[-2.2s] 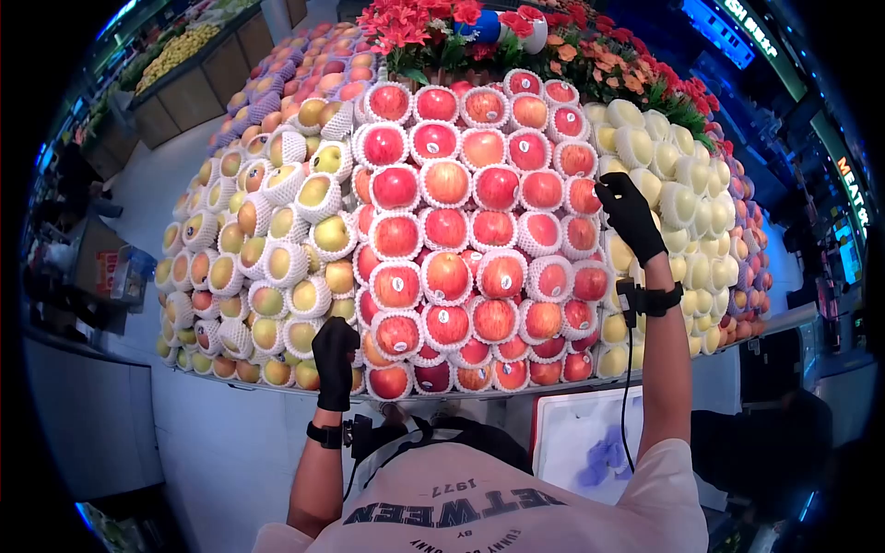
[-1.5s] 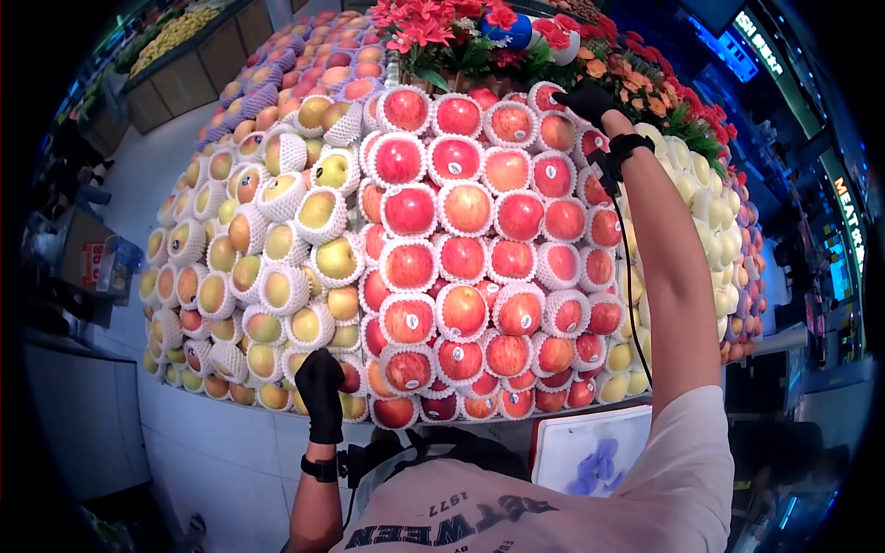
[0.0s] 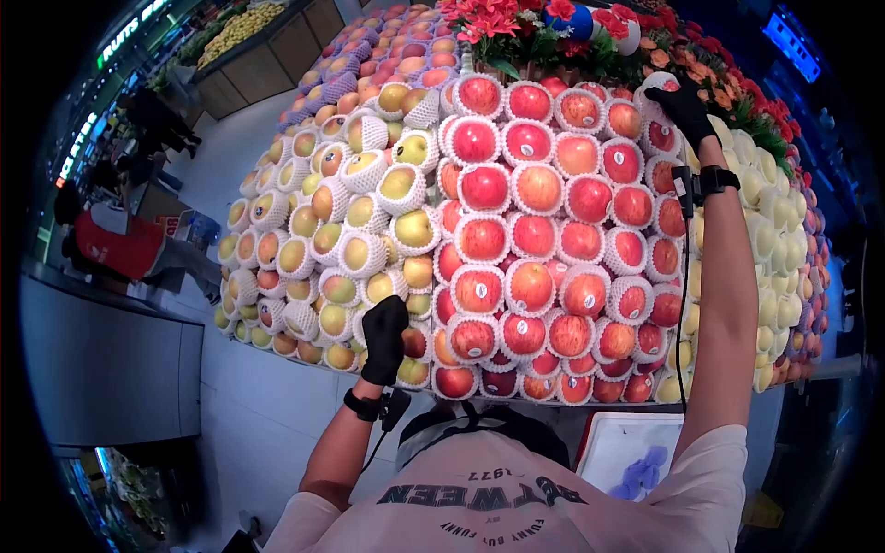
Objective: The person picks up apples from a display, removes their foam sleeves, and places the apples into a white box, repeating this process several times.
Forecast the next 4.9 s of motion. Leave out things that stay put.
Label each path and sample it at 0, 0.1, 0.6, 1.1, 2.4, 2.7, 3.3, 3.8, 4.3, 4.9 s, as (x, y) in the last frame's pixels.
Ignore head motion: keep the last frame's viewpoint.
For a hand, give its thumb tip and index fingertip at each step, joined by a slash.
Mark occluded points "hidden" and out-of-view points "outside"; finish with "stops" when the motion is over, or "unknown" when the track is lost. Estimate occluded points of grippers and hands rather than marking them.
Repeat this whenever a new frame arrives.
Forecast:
red apple: (665, 90) (675, 108) (645, 272) (587, 360) (562, 379) (554, 392) (444, 401) (453, 454) (514, 450) (577, 457)
white foam sleeve: (655, 90) (665, 107) (626, 246) (558, 326) (556, 324) (563, 326) (565, 381) (555, 449) (593, 458) (661, 433)
left hand: (396, 302)/(397, 326) (401, 296)/(401, 318) (456, 302)/(464, 322) (570, 383)/(564, 330) (570, 395)/(555, 361) (562, 410)/(544, 363) (469, 431)/(468, 418) (448, 468)/(459, 452) (514, 471)/(518, 455) (577, 476)/(575, 453)
right hand: (648, 92)/(661, 79) (657, 111)/(668, 90) (625, 279)/(648, 234) (570, 372)/(604, 325) (586, 378)/(584, 359) (587, 389)/(591, 372) (569, 437)/(566, 420) (558, 492)/(556, 487) (610, 494)/(606, 499) (661, 491)/(661, 483)

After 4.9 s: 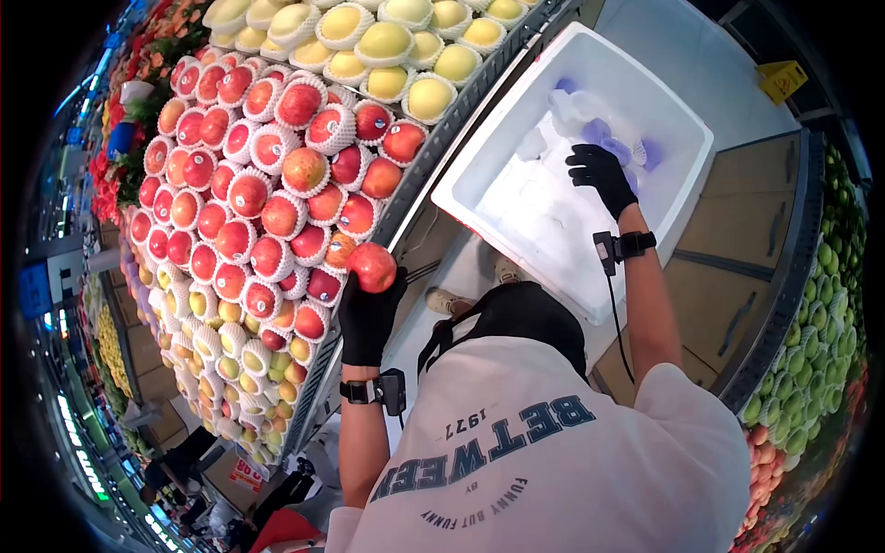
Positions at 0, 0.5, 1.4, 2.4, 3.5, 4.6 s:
red apple: (371, 267) (453, 218) (515, 200) (482, 200) hidden hidden
left hand: (396, 277)/(380, 262) (468, 236)/(440, 199) (394, 285)/(394, 276) (392, 276)/(393, 267) (273, 306)/(284, 327) (224, 347)/(236, 359)
right hand: (582, 155)/(576, 150) (454, 228)/(445, 209) (509, 211)/(506, 195) (498, 191)/(495, 196) (525, 185)/(525, 182) (317, 129)/(317, 129)

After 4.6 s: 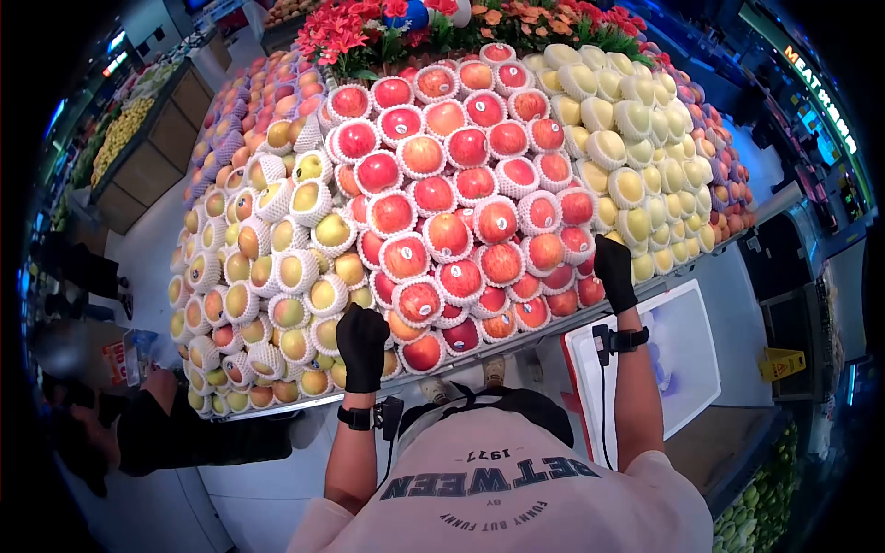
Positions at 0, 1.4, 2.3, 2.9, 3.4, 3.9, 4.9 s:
red apple: (498, 55) (498, 55) (507, 38) (572, 142) (560, 274) (555, 314) (600, 345)
white foam sleeve: (498, 55) (498, 55) (503, 37) (562, 140) (550, 272) (553, 312) (609, 349)
left hand: (353, 306)/(361, 330) (327, 275)/(336, 293) (326, 274)/(335, 288) (342, 263)/(345, 273) (381, 288)/(394, 276) (534, 321)/(536, 305) (592, 346)/(576, 337)
right hand: (597, 249)/(597, 249) (498, 60)/(511, 55) (490, 40)/(505, 38) (556, 151)/(573, 130) (543, 287)/(577, 253) (536, 331)/(575, 288) (625, 340)/(605, 334)

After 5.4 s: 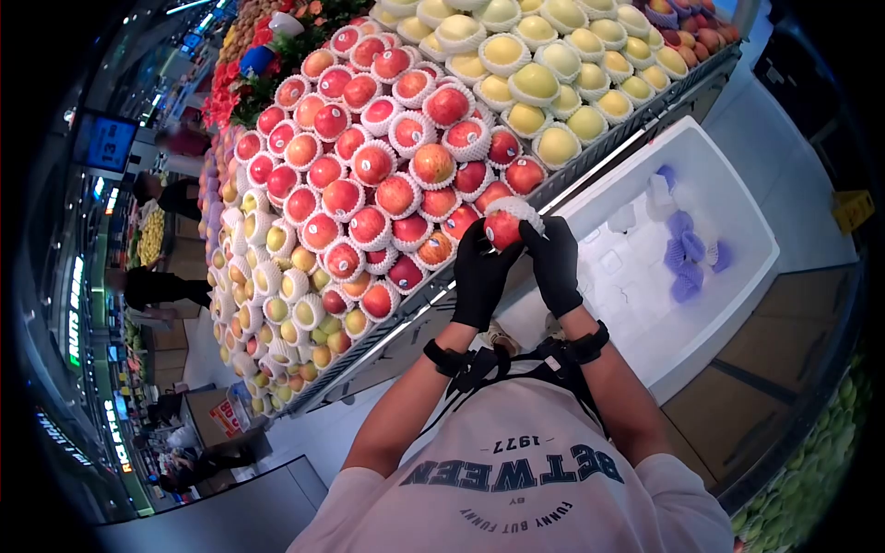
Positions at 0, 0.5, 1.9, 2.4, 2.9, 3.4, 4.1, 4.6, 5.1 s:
red apple: (503, 228) (515, 233) (494, 259) (527, 268) (591, 257) (606, 276) (587, 274) stops
white foam sleeve: (516, 214) (527, 213) (635, 273) (649, 233) stops
left hand: (519, 245)/(491, 222) (530, 251)/(501, 219) (512, 272)/(499, 255) (522, 264)/(525, 257) (550, 260)/(547, 249) (472, 294)/(479, 287) (455, 314)/(462, 308) unknown
right hand: (522, 224)/(531, 223) (537, 225)/(544, 219) (652, 275)/(651, 282) (628, 251)/(616, 244) (584, 270)/(582, 249) (595, 281)/(604, 273) (578, 289)/(587, 269) (584, 289)/(592, 267) (608, 293)/(612, 286)

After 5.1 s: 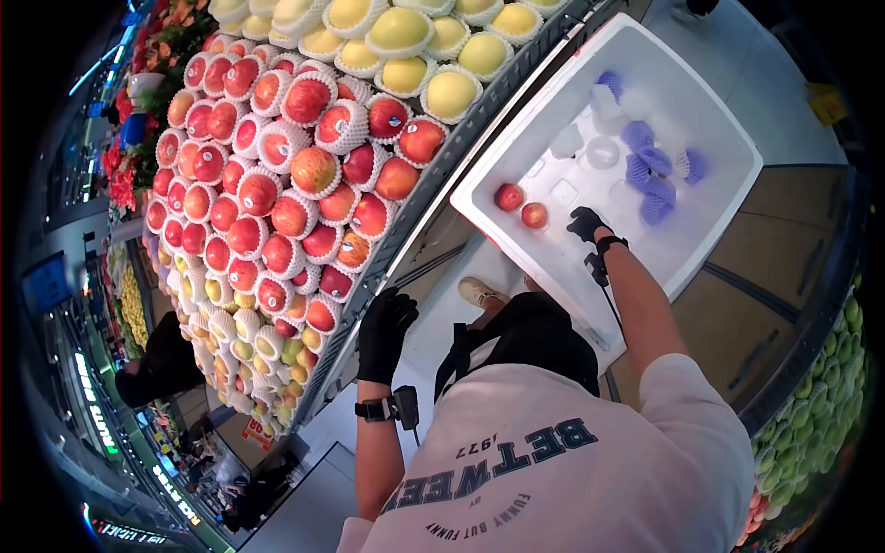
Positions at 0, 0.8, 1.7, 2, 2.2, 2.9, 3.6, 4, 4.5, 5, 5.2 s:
red apple: hidden hidden (180, 88) (180, 88) (180, 88) (184, 83) (187, 71) (157, 93) (195, 216) (227, 300) (233, 315)
white foam sleeve: hidden hidden (180, 89) (180, 89) (180, 89) (184, 87) (186, 77) (156, 100) (195, 222) (225, 301) (230, 313)
left hand: (384, 303)/(396, 291) (303, 297)/(307, 314) (277, 306)/(284, 314) (246, 331)/(252, 339) (239, 336)/(247, 348) (233, 330)/(239, 343) (231, 328)/(235, 339) (221, 325)/(228, 334) (218, 311)/(221, 287) (228, 313)/(238, 285) (230, 334)/(232, 305)
right hand: (567, 230)/(571, 219) (587, 218)/(584, 217) (335, 111)/(353, 109) (249, 106)/(259, 103) (216, 94)/(224, 82) (197, 91)/(179, 72) (197, 81)/(185, 60) (166, 107)/(153, 84) (215, 226)/(183, 196) (235, 316)/(213, 274) (235, 309)/(238, 284)

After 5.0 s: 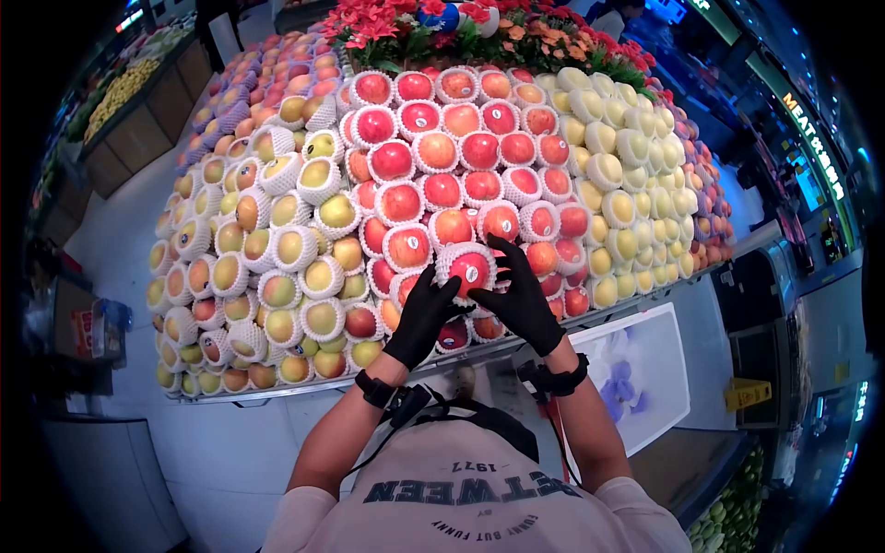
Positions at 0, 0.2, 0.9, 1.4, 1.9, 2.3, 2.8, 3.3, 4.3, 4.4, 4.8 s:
red apple: (469, 271) (464, 288) (456, 315) (478, 311) (524, 308) (541, 319) (559, 334) (565, 349) (582, 361) (585, 366) (597, 376)
white foam sleeve: (463, 268) (462, 284) (456, 313) (478, 309) (528, 302) (554, 311) (581, 334) (586, 345) (655, 363) stops
left hand: (457, 281)/(446, 262) (450, 299)/(450, 275) (430, 300)/(448, 294) (451, 290)/(469, 291) (522, 324)/(508, 289) (550, 339)/(531, 297) (574, 352)/(558, 320) (570, 355)/(561, 345) (590, 374)/(577, 355) (591, 381)/(579, 354) (592, 394)/(589, 357)
right hand: (472, 293)/(491, 243) (482, 290)/(480, 271) (488, 305)/(477, 287) (509, 305)/(491, 288) (552, 305)/(537, 300) (564, 318)/(556, 315) (580, 335)/(577, 329) (589, 339)/(593, 331) (621, 373)/(611, 368) (615, 371)/(601, 366) (599, 378)/(591, 369)

